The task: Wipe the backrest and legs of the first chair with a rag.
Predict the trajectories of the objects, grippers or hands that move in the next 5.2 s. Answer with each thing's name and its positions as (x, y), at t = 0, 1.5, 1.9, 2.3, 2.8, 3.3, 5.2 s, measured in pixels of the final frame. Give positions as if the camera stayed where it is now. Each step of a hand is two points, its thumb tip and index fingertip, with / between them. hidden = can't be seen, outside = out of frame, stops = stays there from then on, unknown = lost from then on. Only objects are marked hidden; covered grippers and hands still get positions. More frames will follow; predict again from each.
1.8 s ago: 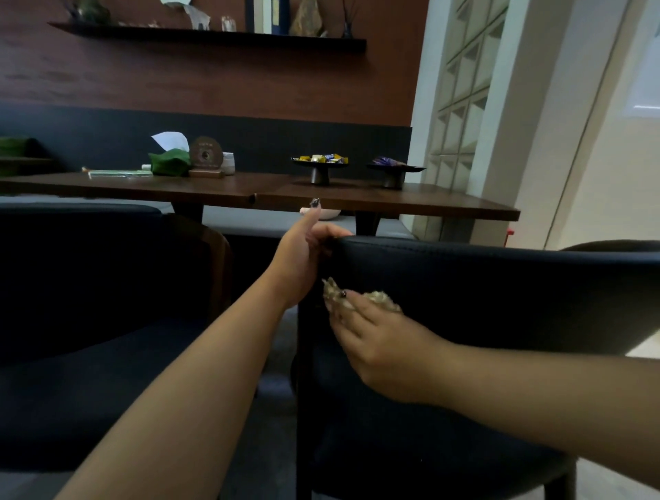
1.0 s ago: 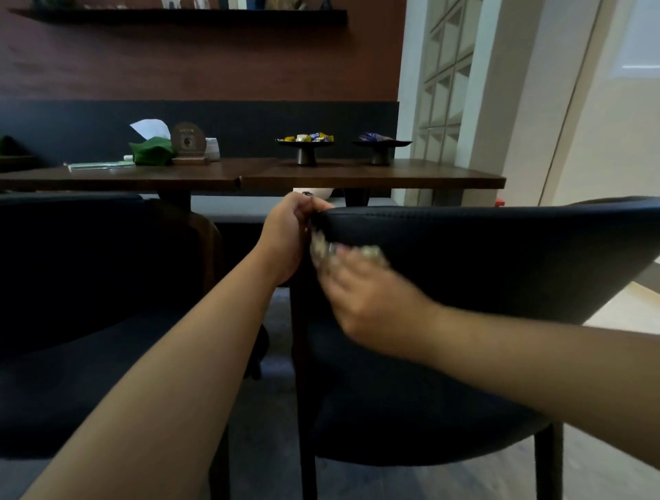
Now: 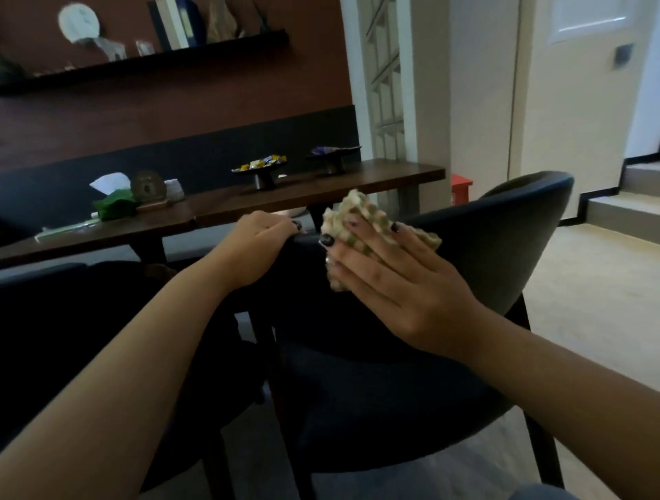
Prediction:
checkered rag: (366, 227) hidden (524, 276) (477, 307) (409, 351) (306, 251) (547, 218)

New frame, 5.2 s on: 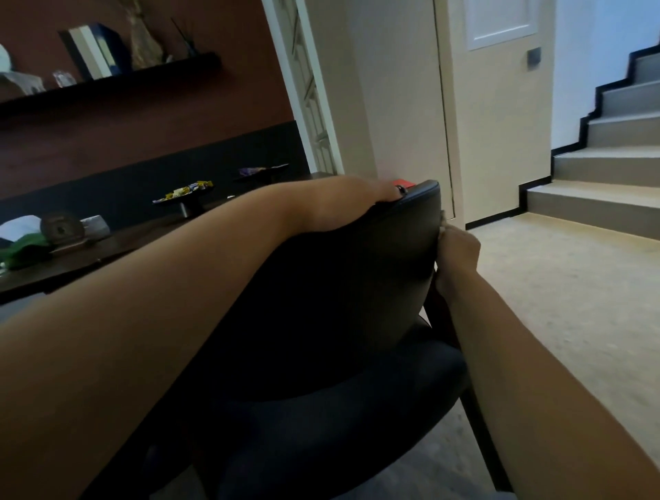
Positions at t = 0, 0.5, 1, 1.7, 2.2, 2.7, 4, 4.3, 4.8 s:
checkered rag: (442, 225) (438, 206) (432, 180) (441, 192) (410, 227) (412, 288) (327, 344) (263, 308) (176, 314)

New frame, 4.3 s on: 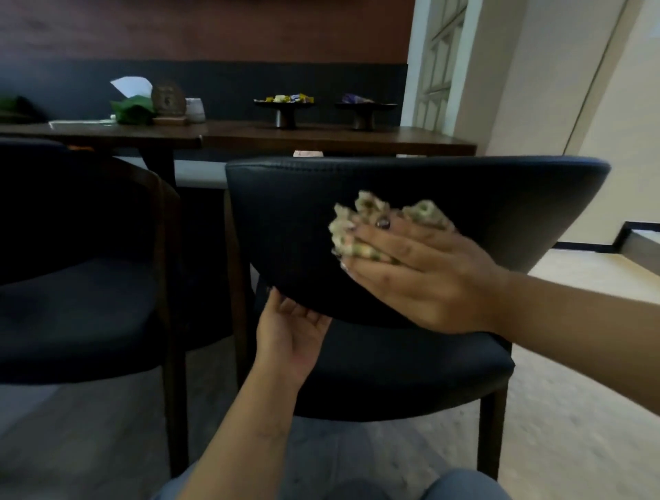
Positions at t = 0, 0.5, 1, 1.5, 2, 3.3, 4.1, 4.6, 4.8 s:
checkered rag: (379, 223) (316, 190) (328, 285) (292, 230) (258, 170) (361, 301) (545, 251) (506, 300) (493, 320)
left hand: (281, 278)/(310, 271) (296, 298)/(313, 287) (296, 300)/(317, 295) (279, 296)/(313, 294) (273, 301)/(311, 297) (309, 290)/(352, 287) (333, 308)/(363, 285) (337, 301)/(370, 280) (342, 300)/(374, 289)
right hand: (371, 259)/(349, 251) (311, 240)/(273, 224) (324, 316)/(310, 295) (269, 258)/(262, 237) (230, 207)/(232, 192) (379, 321)/(359, 305) (548, 252)/(533, 233) (494, 307)/(487, 286) (512, 303)/(493, 299)

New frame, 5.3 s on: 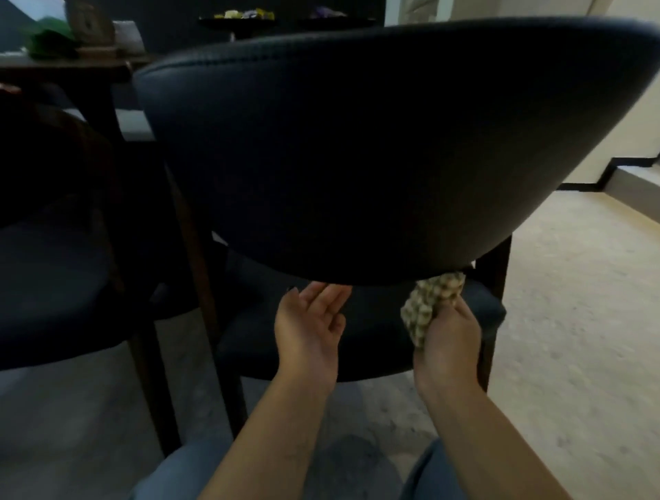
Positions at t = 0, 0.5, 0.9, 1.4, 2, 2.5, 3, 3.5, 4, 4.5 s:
checkered rag: (428, 303) (239, 315) (236, 338) (305, 364) (317, 330) (474, 307) (493, 337) (399, 377) (422, 373) (475, 328)
left hand: (302, 289)/(329, 279) (194, 367)/(201, 349) (199, 375)/(230, 368) (244, 359)/(264, 359) (280, 355)/(301, 348) (296, 355)/(308, 348) (297, 354)/(310, 351) (297, 355)/(296, 350) (295, 358)/(305, 360) (295, 360)/(302, 360)
right hand: (435, 293)/(417, 275) (223, 342)/(228, 313) (229, 378)/(221, 368) (299, 409)/(295, 403) (317, 363)/(291, 342) (481, 323)/(470, 291) (506, 335)/(495, 328) (408, 367)/(400, 359) (436, 369)/(427, 361) (474, 334)/(480, 325)

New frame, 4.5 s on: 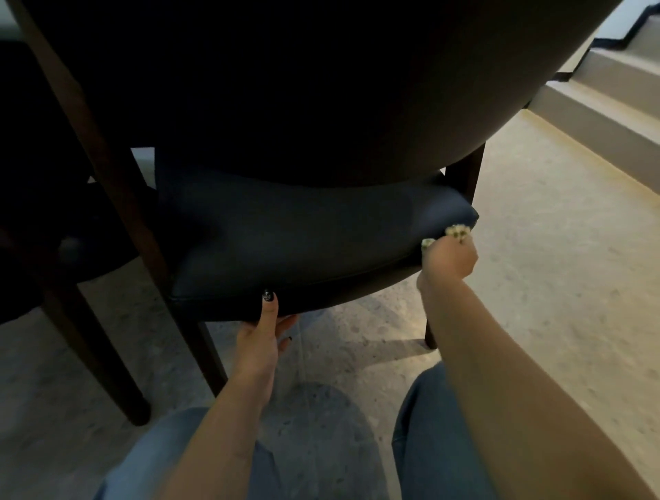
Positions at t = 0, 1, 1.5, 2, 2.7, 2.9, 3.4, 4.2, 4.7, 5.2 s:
checkered rag: (450, 236) (233, 281) (299, 291) (380, 255) (362, 291) (446, 231) (451, 207) (227, 295) (129, 239) (83, 129)
left hand: (273, 293)/(277, 295) (171, 300)/(219, 290) (229, 295)/(264, 291) (233, 292)/(260, 290) (232, 291)/(259, 284) (230, 292)/(262, 288) (235, 294)/(262, 294) (147, 323)/(226, 309) (127, 295)/(132, 281) (166, 308)/(174, 270)
right hand: (451, 241)/(453, 233) (241, 320)/(217, 309) (319, 321)/(298, 319) (379, 286)/(355, 278) (367, 293)/(358, 284) (448, 234)/(447, 215) (431, 226)/(438, 209) (204, 306)/(192, 301) (129, 204)/(121, 209) (62, 105)/(64, 108)

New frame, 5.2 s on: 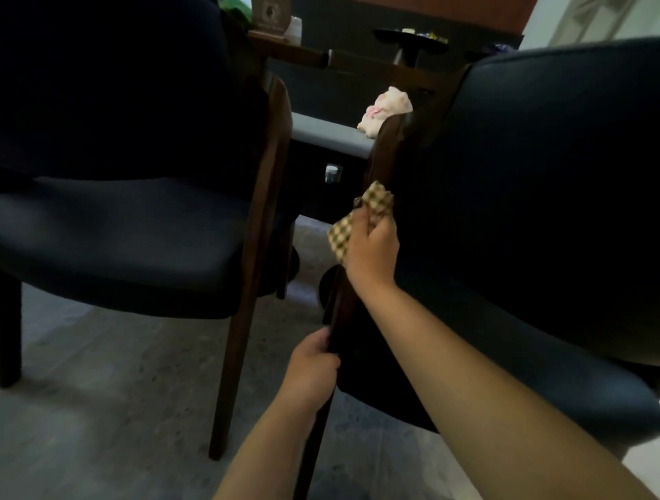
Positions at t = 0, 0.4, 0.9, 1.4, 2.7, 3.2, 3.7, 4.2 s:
checkered rag: (359, 221) (375, 314) (302, 263) (350, 267) (351, 259) (465, 351) (630, 420) outside
left hand: (336, 369)/(357, 339) (345, 350)/(342, 324) (333, 353)/(330, 351) (338, 343)/(334, 341) (330, 342)/(330, 335) (417, 359)/(398, 309) (568, 389)/(551, 345) (647, 416)/(638, 369)
right hand: (358, 204)/(356, 206) (361, 284)/(366, 296) (306, 258)/(309, 247) (318, 315)/(325, 305) (318, 305)/(327, 303) (477, 346)/(465, 315) outside outside

